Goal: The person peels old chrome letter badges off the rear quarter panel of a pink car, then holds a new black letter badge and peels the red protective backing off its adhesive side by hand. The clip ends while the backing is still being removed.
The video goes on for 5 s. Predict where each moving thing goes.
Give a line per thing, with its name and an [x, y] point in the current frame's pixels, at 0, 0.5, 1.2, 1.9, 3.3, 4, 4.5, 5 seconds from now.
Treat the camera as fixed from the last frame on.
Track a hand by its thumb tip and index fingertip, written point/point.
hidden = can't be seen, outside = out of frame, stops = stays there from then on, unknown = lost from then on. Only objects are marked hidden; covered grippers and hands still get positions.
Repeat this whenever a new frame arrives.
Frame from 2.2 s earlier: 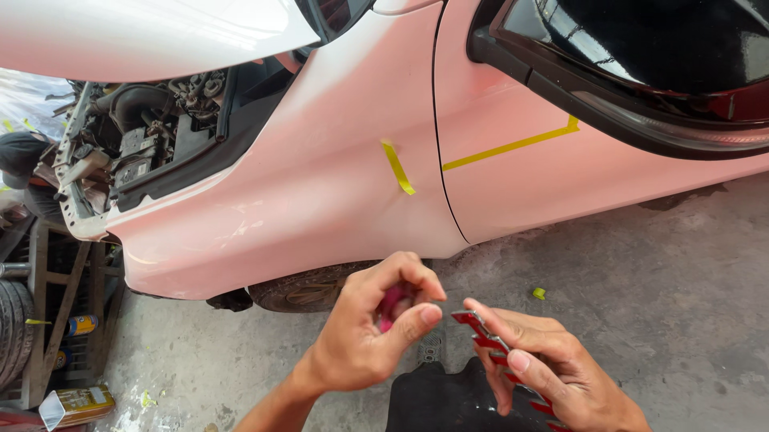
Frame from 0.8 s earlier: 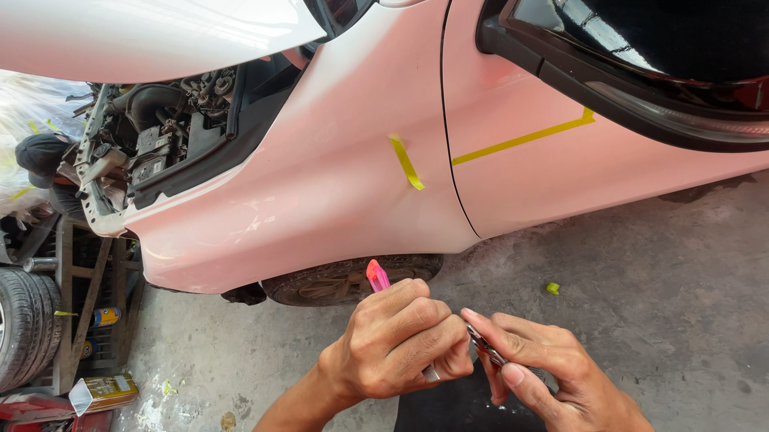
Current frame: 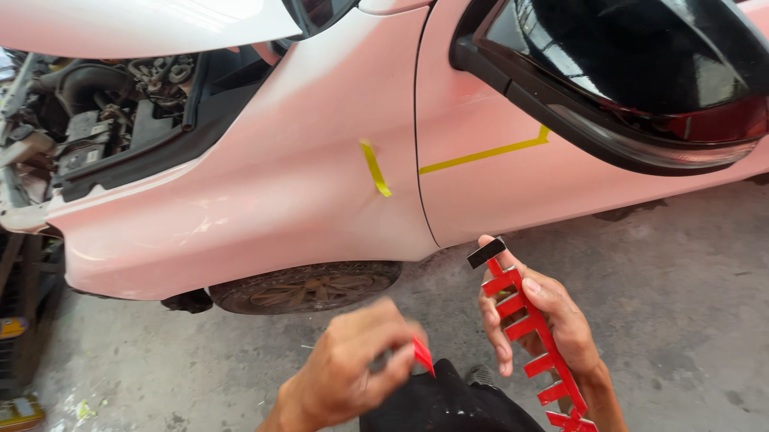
chrome letter badge with red adhesive backing: [529, 336] [521, 361] [492, 394] [490, 390] [483, 371] [460, 354] [454, 359] [529, 347]
pink utility knife: hidden hidden [334, 336] [336, 327] [381, 361] [362, 347] [369, 356] [414, 395]
left hand: [411, 355]/[410, 337] [394, 306]/[402, 276] [430, 355]/[438, 327] [434, 346]/[442, 322] [440, 335]/[437, 327] [432, 336]/[430, 331] [433, 338]/[425, 330] [444, 376]/[434, 366]
right hand: [528, 280]/[480, 240] [525, 314]/[474, 271] [509, 374]/[460, 326] [503, 374]/[461, 325] [490, 360]/[458, 300] [465, 378]/[438, 311] [462, 376]/[431, 315] [536, 297]/[500, 245]

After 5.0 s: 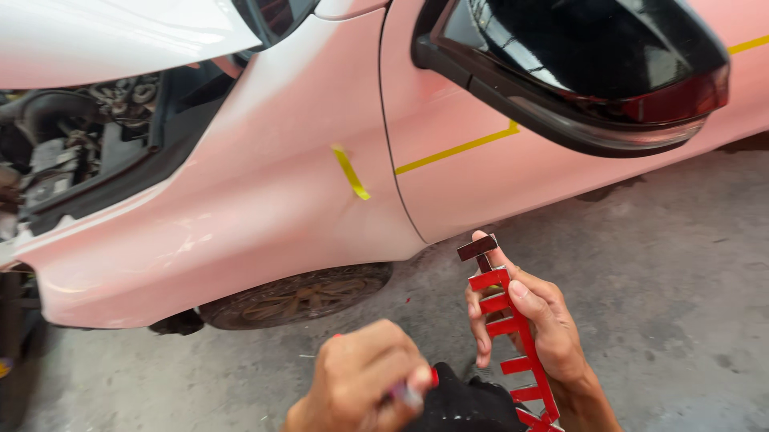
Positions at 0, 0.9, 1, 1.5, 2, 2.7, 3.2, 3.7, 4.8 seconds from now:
chrome letter badge with red adhesive backing: [512, 334] [522, 361] [525, 367] [537, 377] [538, 383] [527, 378] [502, 367] [484, 369] [478, 364]
pink utility knife: [401, 392] [418, 366] [419, 372] [436, 378] [435, 388] [430, 386] [424, 358] [416, 358] [424, 348]
left hand: [430, 371]/[419, 362] [448, 339]/[461, 325] [456, 344]/[471, 324] [473, 359]/[494, 344] [476, 364]/[499, 341] [468, 358]/[493, 331] [463, 349]/[459, 320] [462, 340]/[446, 337] [452, 333]/[441, 329]
right hand: [514, 283]/[477, 236] [551, 326]/[517, 261] [558, 337]/[527, 270] [572, 358]/[543, 292] [576, 368]/[547, 301] [564, 364]/[536, 302] [532, 357]/[514, 306] [513, 370]/[508, 319] [496, 369]/[487, 328]

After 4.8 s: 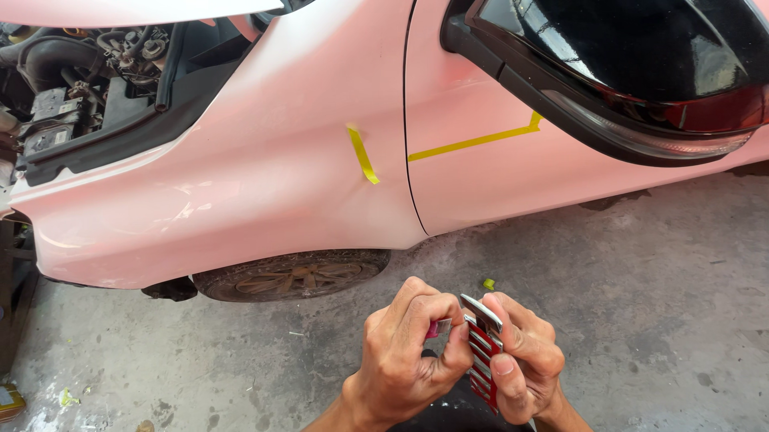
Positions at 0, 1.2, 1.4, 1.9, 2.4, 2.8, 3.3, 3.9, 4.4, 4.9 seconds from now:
chrome letter badge with red adhesive backing: [484, 350] [512, 339] [512, 345] [502, 366] [498, 372] [497, 375] [495, 375] [484, 359] [479, 359] [475, 337]
pink utility knife: [433, 329] [439, 327] [426, 329] [449, 334] [459, 334] [460, 337] [463, 338] [447, 334] [433, 355] [441, 357]
left hand: [461, 317]/[453, 311] [436, 330]/[443, 314] [443, 328]/[442, 305] [454, 332]/[450, 322] [450, 335]/[447, 326] [453, 337]/[449, 326] [454, 340]/[453, 328] [440, 339]/[437, 333] [471, 338]/[460, 332] [483, 345]/[462, 336]
right hand: [499, 358]/[497, 315] [529, 282]/[487, 231] [527, 291]/[484, 240] [523, 328]/[484, 270] [523, 340]/[488, 281] [522, 343]/[488, 284] [521, 343]/[484, 286] [500, 333]/[488, 282] [484, 351]/[477, 294] [481, 358]/[471, 300]

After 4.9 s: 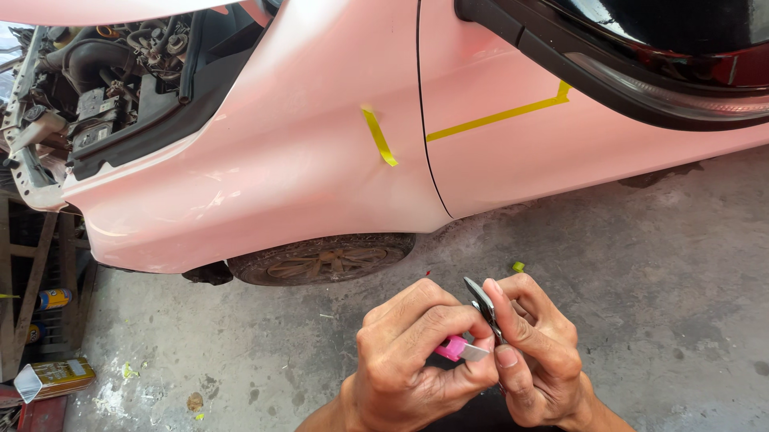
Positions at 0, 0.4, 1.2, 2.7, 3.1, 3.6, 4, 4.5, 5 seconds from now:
chrome letter badge with red adhesive backing: [491, 326] [487, 322] [522, 293] [561, 333] [560, 342] [560, 342] [558, 345] [555, 352] [553, 353]
pink utility knife: [453, 348] [458, 365] [510, 412] [466, 344] [470, 351] [468, 351] [465, 354] [461, 362] [459, 362]
left hand: [499, 335]/[476, 326] [487, 327]/[476, 328] [515, 405]/[517, 396] [490, 332]/[492, 309] [495, 341]/[499, 315] [494, 342]/[497, 313] [491, 344]/[495, 317] [487, 350]/[493, 324] [484, 350]/[490, 325]
right hand: [499, 347]/[489, 287] [500, 358]/[483, 291] [538, 239]/[491, 217] [589, 276]/[521, 236] [599, 298]/[532, 241] [596, 302]/[533, 245] [594, 305]/[530, 247] [592, 310]/[527, 250] [591, 311]/[526, 251]

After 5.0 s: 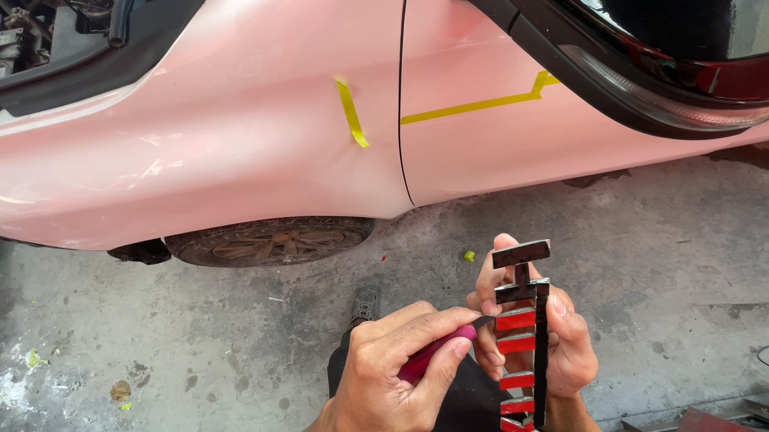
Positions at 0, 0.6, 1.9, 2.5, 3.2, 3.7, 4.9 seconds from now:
chrome letter badge with red adhesive backing: [523, 341] [523, 341] [499, 348] [487, 354] [483, 339] [511, 292] [539, 336]
pink utility knife: [435, 352] [434, 350] [434, 340] [432, 355] [441, 349] [434, 371] [473, 343]
left hand: [461, 339]/[469, 314] [461, 338]/[468, 313] [465, 327]/[459, 321] [462, 336]/[454, 327] [477, 331]/[458, 323] [463, 361]/[450, 366] [483, 339]/[486, 320]
right hand: [561, 301]/[501, 240] [560, 299]/[499, 239] [531, 338]/[498, 280] [512, 360]/[488, 297] [500, 359]/[483, 294] [544, 259]/[498, 236] [589, 302]/[542, 227]

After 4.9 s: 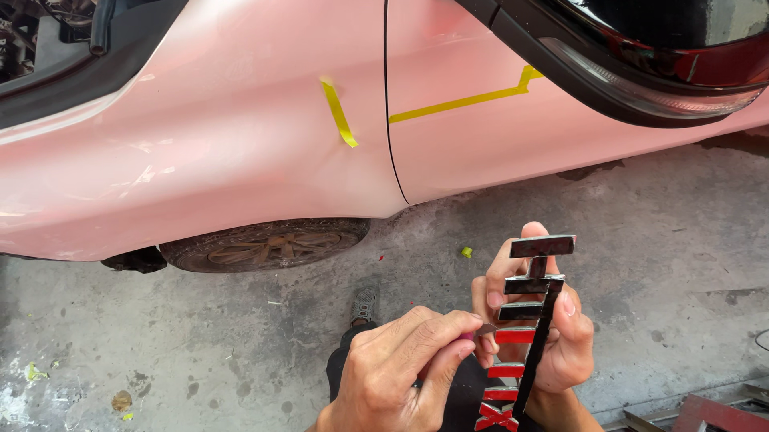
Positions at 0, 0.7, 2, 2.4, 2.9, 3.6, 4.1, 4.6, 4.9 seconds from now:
chrome letter badge with red adhesive backing: [524, 330] [524, 334] [521, 337] [509, 334] [505, 324] [497, 336] [494, 318] [495, 310] [498, 307]
pink utility knife: [457, 340] [460, 346] [456, 350] [411, 347] [412, 332] [441, 342] [449, 335] stops
left hand: [467, 336]/[469, 316] [469, 342]/[473, 322] [464, 344]/[471, 323] [454, 339]/[467, 322] [455, 327]/[446, 316] [464, 330]/[460, 327] [470, 328]/[463, 319] [467, 320]/[462, 317] [469, 318]/[463, 316]
right hand: [572, 295]/[525, 221] [572, 299]/[526, 228] [572, 301]/[521, 228] [549, 297]/[511, 230] [543, 311]/[490, 289] [524, 344]/[503, 288] [518, 329]/[513, 271] [518, 319]/[514, 268] [516, 316]/[521, 251]

